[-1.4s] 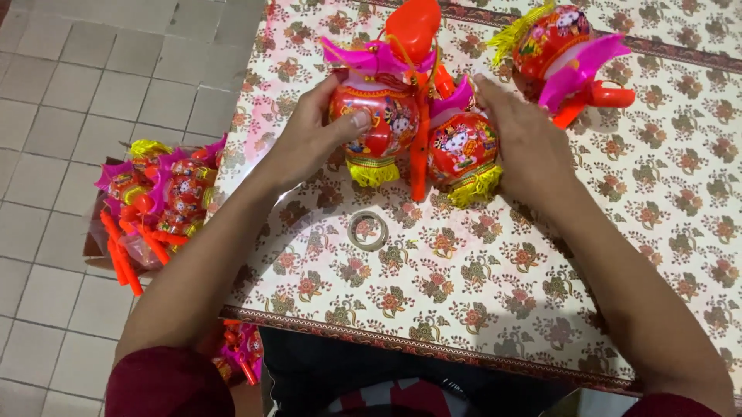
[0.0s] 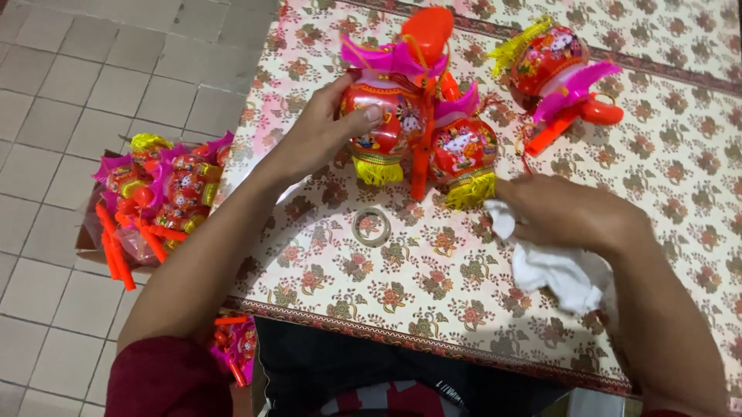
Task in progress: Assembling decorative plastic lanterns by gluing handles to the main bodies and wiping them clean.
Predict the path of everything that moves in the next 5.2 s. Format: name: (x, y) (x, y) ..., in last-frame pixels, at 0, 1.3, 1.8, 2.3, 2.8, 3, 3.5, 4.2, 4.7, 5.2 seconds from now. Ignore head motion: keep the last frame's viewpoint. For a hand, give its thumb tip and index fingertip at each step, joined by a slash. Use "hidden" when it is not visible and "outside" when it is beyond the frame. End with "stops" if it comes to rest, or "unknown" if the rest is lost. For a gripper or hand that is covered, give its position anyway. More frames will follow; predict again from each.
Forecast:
red lantern with pink top and yellow fringe: (383, 114) (386, 140) (380, 143) (393, 114) (399, 126) (396, 120) (370, 111) (393, 127) (403, 128) (394, 124)
red lantern with pink top and yellow fringe: (463, 151) (463, 151) (463, 151) (463, 151) (463, 151) (463, 151) (498, 103) (515, 99) stops
white wiping cloth: (550, 269) (415, 196) (425, 168) (423, 164) (433, 147) (430, 144) (419, 166) (425, 135) (434, 135) (425, 153)
left hand: (379, 110)/(361, 68) (351, 102)/(390, 105) (342, 102)/(382, 110) (366, 92)/(378, 83) (413, 136)/(396, 93) (403, 124)/(400, 96) (333, 83)/(360, 93) (404, 124)/(403, 110) (377, 105)/(396, 100) (365, 114)/(397, 126)
right hand: (517, 225)/(492, 209) (406, 191)/(412, 185) (408, 199)/(414, 167) (414, 212)/(407, 160) (416, 195)/(426, 121) (414, 173)/(426, 126) (423, 168)/(421, 141) (439, 151)/(430, 148) (447, 139)/(441, 130) (442, 149)/(429, 147)

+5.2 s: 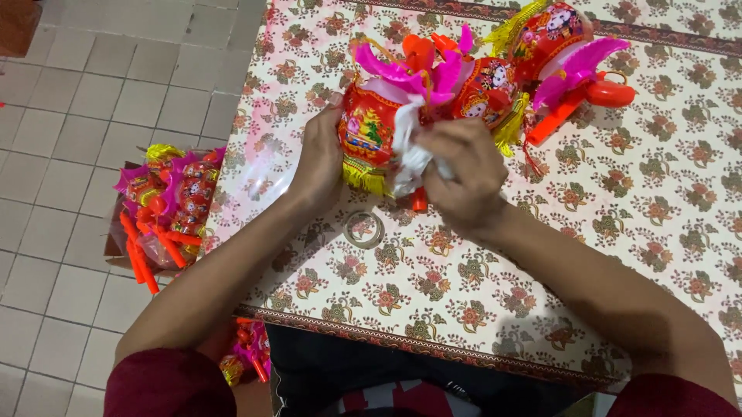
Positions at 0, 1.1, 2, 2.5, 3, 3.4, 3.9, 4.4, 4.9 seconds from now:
red lantern with pink top and yellow fringe: (376, 123) (381, 128) (371, 134) (381, 127) (367, 129) (369, 137) (380, 139) (368, 129) (381, 131)
white wiping cloth: (409, 151) (381, 178) (412, 153) (381, 170) (379, 178) (413, 155) (422, 142) (405, 153) (435, 146)
left hand: (343, 116)/(380, 125) (339, 109)/(373, 107) (324, 103)/(363, 102) (343, 110)/(357, 115) (324, 103)/(353, 124) (333, 96)/(368, 120) (372, 118)/(391, 124) (332, 97)/(368, 112) (340, 94)/(358, 132)
right hand: (427, 146)/(412, 145) (387, 185)/(386, 182) (433, 147)/(410, 129) (395, 182)/(393, 179) (386, 177)/(378, 177) (432, 146)/(411, 127) (434, 139)/(413, 123) (413, 166)/(396, 172) (433, 139)/(435, 124)

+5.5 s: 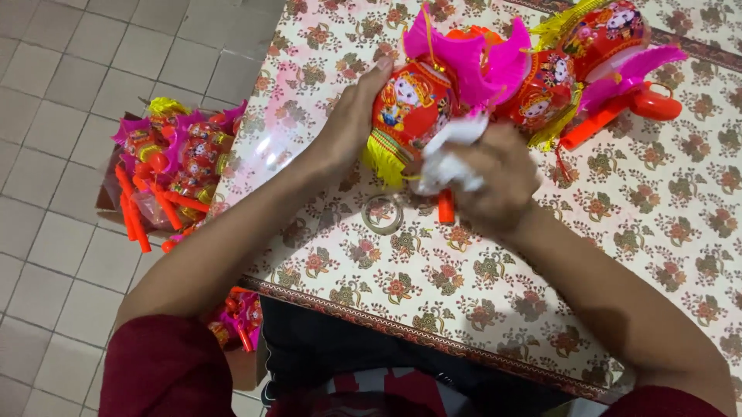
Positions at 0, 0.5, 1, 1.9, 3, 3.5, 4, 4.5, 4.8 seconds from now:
red lantern with pink top and yellow fringe: (415, 102) (412, 108) (394, 113) (385, 95) (404, 101) (409, 108) (422, 121) (395, 78) (409, 105)
white wiping cloth: (450, 156) (458, 150) (492, 140) (482, 144) (486, 149) (485, 134) (504, 130) (522, 129) (483, 135)
left hand: (385, 60)/(425, 79) (382, 59)/(424, 87) (389, 98)/(416, 71) (378, 86)/(399, 41) (423, 146)/(435, 64) (435, 138)/(437, 86) (440, 155)/(452, 116) (401, 82)/(400, 38) (390, 58)/(409, 84)
right hand: (457, 155)/(447, 148) (457, 153)/(464, 149) (475, 141)/(528, 129) (477, 134)/(499, 130) (477, 133)/(486, 139) (464, 129)/(481, 107) (484, 108)/(501, 102) (545, 106)/(553, 102) (465, 133)/(484, 115)

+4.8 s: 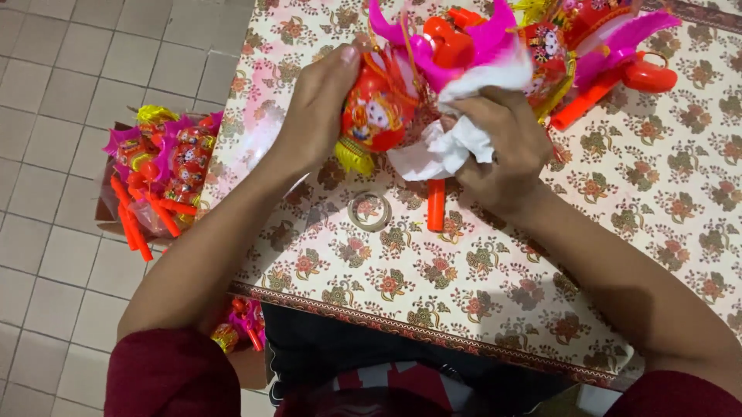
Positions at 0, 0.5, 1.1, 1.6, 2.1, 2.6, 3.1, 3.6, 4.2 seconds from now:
red lantern with pink top and yellow fringe: (380, 100) (413, 97) (368, 69) (329, 84) (331, 67) (345, 72) (355, 77) (355, 80) (347, 80)
white wiping cloth: (461, 125) (408, 133) (448, 154) (529, 142) (470, 179) (478, 187) (505, 179) (502, 172) (500, 173)
orange tube handle: (436, 203) (422, 172) (404, 132) (407, 122) (425, 130) (441, 133) (430, 137) (425, 134) (421, 136)
small orange handle cap: hidden hidden hidden hidden (389, 115) (405, 117) (415, 104) (412, 112) (405, 116)
left hand: (352, 53)/(380, 77) (370, 72)/(428, 77) (335, 36)/(364, 48) (317, 40)/(332, 47) (337, 61)/(332, 9) (310, 16)/(333, 14) (322, 27)/(361, 38) (333, 32)/(338, 30) (329, 28)/(351, 59)
right hand: (443, 124)/(460, 104) (381, 167)/(388, 142) (463, 151)/(471, 146) (415, 144)/(441, 125) (451, 137)/(454, 123) (471, 144)/(460, 115) (447, 173)/(435, 131) (451, 170)/(438, 131) (451, 176)/(430, 132)

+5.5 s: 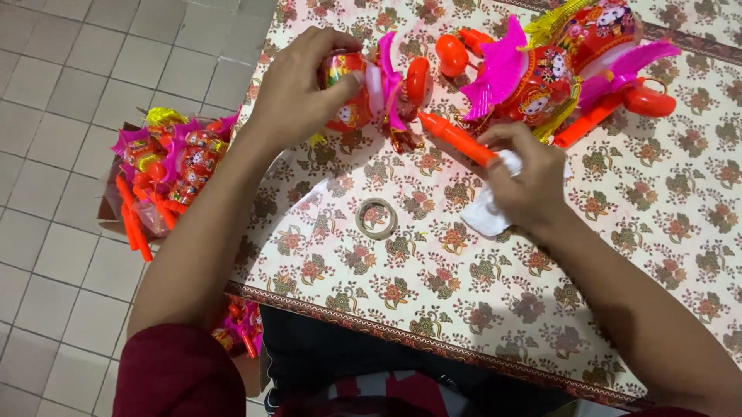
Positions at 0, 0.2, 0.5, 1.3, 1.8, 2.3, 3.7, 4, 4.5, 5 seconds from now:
red lantern with pink top and yellow fringe: (350, 90) (351, 85) (336, 78) stops
white wiping cloth: (494, 199) (505, 196) (510, 199) (499, 198) (500, 191) (500, 195) (494, 194) (503, 188) (496, 196) (490, 197)
orange tube handle: (464, 142) (470, 141) (475, 150) (462, 161) (469, 150) (467, 150) (461, 160) (464, 154) (467, 159) (475, 151)
small orange handle cap: (428, 120) (428, 121) (429, 137) (425, 149) (422, 140) (420, 139) (421, 139) (419, 143) (412, 140) (409, 180)
blue and white battery: hidden hidden hidden hidden hidden hidden hidden hidden (425, 140) (449, 135)
left hand: (355, 75)/(356, 46) (354, 56)/(358, 31) (441, 160)/(439, 110) (435, 163)/(432, 136) (438, 154)/(430, 128) (431, 136)/(431, 124) (436, 146)/(428, 129) (433, 138)/(419, 135) (418, 124)/(418, 124) (436, 151)/(444, 120)
right hand: (496, 160)/(484, 139) (511, 153)/(490, 138) (509, 144)/(489, 138) (465, 176)/(465, 143) (474, 160)/(480, 138) (469, 161)/(479, 142) (455, 171)/(470, 145) (466, 166)/(477, 143) (461, 171)/(471, 147) (482, 170)/(478, 147)

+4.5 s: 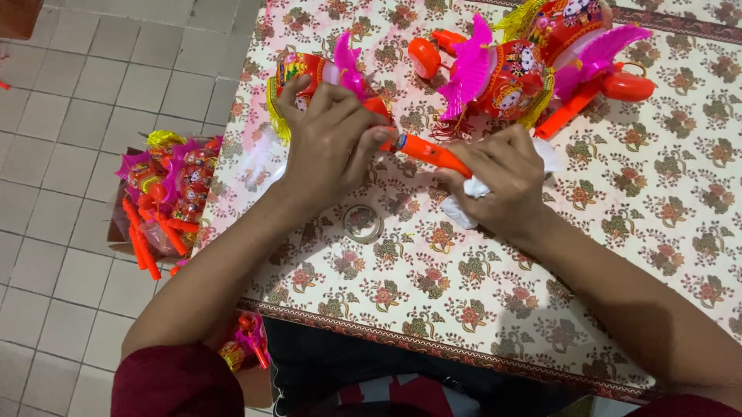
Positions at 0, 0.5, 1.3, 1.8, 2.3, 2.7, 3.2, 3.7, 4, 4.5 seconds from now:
white wiping cloth: (475, 192) (470, 194) (474, 201) (471, 195) (525, 151) (521, 157) (469, 176) (459, 188) (459, 190) (465, 178)
orange tube handle: (441, 158) (451, 150) (458, 153) (430, 176) (448, 158) (456, 149) (461, 153) (469, 154) (469, 158) (496, 128)
small orange handle cap: (386, 144) (388, 183) (381, 181) stops
blue and white battery: (400, 142) (424, 136) (361, 187) (354, 218) stops
blue and white battery: hidden hidden hidden hidden hidden hidden hidden hidden (407, 161) (375, 193)
left hand: (385, 128)/(389, 128) (408, 153)/(413, 122) (358, 182)/(365, 181) (350, 210)/(354, 195) (398, 158)/(403, 154) (399, 159)/(402, 146) (400, 159)/(406, 145) (401, 161)/(400, 145) (408, 170)/(413, 150) (373, 181)/(383, 176)
right hand: (438, 170)/(447, 146) (458, 167)/(455, 145) (472, 164)/(463, 153) (431, 186)/(434, 164) (459, 144)/(442, 153) (452, 148)/(454, 135) (462, 168)/(497, 139) (477, 161)/(509, 148) (474, 163)/(531, 151) (508, 109)/(540, 103)

